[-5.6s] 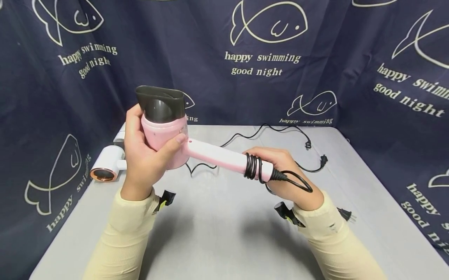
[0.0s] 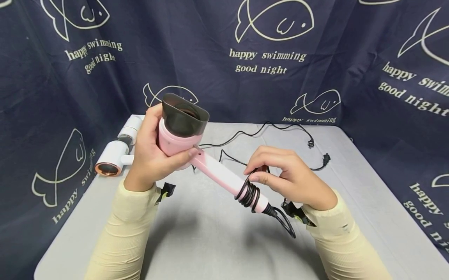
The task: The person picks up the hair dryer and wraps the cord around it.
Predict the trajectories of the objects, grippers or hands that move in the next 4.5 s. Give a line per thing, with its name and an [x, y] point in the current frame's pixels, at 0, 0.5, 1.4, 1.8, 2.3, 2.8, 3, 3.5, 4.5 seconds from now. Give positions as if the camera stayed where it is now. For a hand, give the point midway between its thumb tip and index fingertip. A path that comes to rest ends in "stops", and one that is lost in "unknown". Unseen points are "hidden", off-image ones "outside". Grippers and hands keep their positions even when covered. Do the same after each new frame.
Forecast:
pink hair dryer with black nozzle and cord: [185, 146] [184, 144] [179, 135] [178, 131] [176, 129] [172, 127] [174, 127] [178, 128] [190, 137]
left hand: [191, 127] [187, 124] [179, 112] [179, 109] [179, 109] [176, 108] [177, 108] [181, 110] [196, 121]
right hand: [252, 178] [250, 173] [240, 163] [241, 176] [240, 175] [240, 170] [242, 170] [246, 169] [248, 175]

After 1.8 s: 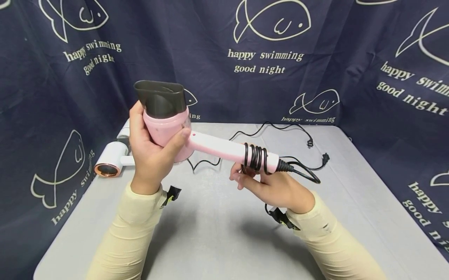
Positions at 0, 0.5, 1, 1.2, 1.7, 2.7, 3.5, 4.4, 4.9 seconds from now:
pink hair dryer with black nozzle and cord: [175, 132] [173, 130] [170, 127] [171, 127] [176, 129] [188, 138] [191, 147] [187, 148] [187, 145]
left hand: [176, 110] [177, 110] [174, 109] [175, 109] [179, 111] [194, 122] [201, 132] [193, 132] [191, 126]
right hand: [239, 176] [239, 175] [238, 171] [240, 170] [243, 169] [246, 175] [248, 181] [247, 178] [248, 169]

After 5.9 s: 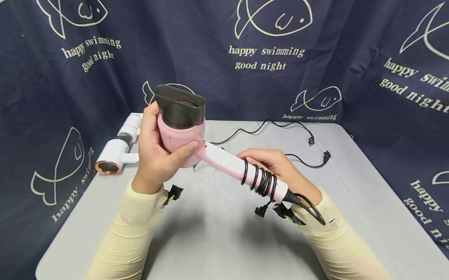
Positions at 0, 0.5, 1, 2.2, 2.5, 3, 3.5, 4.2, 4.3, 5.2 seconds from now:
pink hair dryer with black nozzle and cord: [187, 139] [179, 131] [175, 128] [174, 126] [175, 126] [177, 126] [183, 129] [193, 136] [194, 137] [196, 146]
left hand: [190, 118] [182, 110] [176, 107] [178, 106] [177, 106] [180, 107] [185, 111] [196, 119] [198, 120] [203, 130]
right hand: [245, 164] [248, 177] [241, 165] [236, 169] [238, 168] [241, 169] [254, 159] [267, 151] [268, 152] [271, 159]

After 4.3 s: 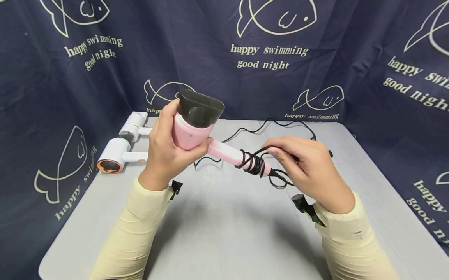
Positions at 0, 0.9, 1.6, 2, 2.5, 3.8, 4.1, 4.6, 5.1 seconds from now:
pink hair dryer with black nozzle and cord: [196, 136] [198, 145] [201, 153] [199, 154] [194, 152] [186, 140] [184, 137] [182, 133] [181, 131]
left hand: [200, 119] [205, 129] [210, 134] [208, 134] [202, 132] [185, 116] [184, 113] [183, 110] [182, 109]
right hand: [271, 151] [274, 159] [268, 158] [265, 158] [258, 162] [260, 171] [255, 173] [246, 169] [240, 167]

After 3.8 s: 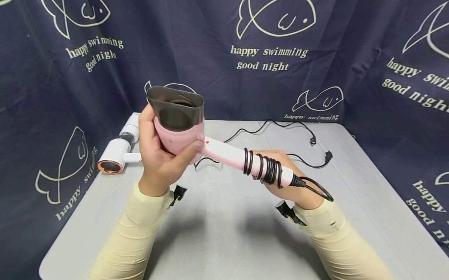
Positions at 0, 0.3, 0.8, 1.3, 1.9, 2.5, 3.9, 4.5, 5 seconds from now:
pink hair dryer with black nozzle and cord: [187, 140] [185, 138] [183, 134] [182, 132] [181, 131] [182, 130] [204, 143] [207, 146] [208, 153]
left hand: [186, 116] [185, 114] [184, 111] [183, 110] [184, 109] [183, 108] [212, 126] [215, 131] [218, 136]
right hand: [260, 171] [254, 173] [246, 169] [240, 168] [241, 173] [243, 179] [252, 170] [253, 167] [257, 169]

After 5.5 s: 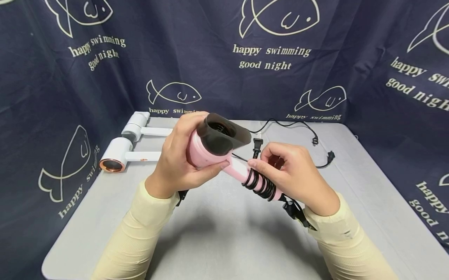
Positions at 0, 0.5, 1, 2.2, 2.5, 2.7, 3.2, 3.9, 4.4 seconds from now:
pink hair dryer with black nozzle and cord: [210, 157] [211, 159] [211, 150] [206, 143] [208, 142] [212, 142] [212, 139] [310, 108] [332, 115]
black power cords of the white hair dryers: [235, 156] [235, 156] [235, 156] [235, 156] [235, 156] [235, 156] [235, 156] [235, 156] [234, 141]
left hand: [221, 139] [223, 140] [220, 133] [213, 125] [217, 125] [219, 126] [220, 127] [229, 151] [231, 149]
right hand: [263, 167] [260, 164] [247, 169] [235, 172] [239, 169] [242, 170] [246, 171] [319, 145] [336, 141]

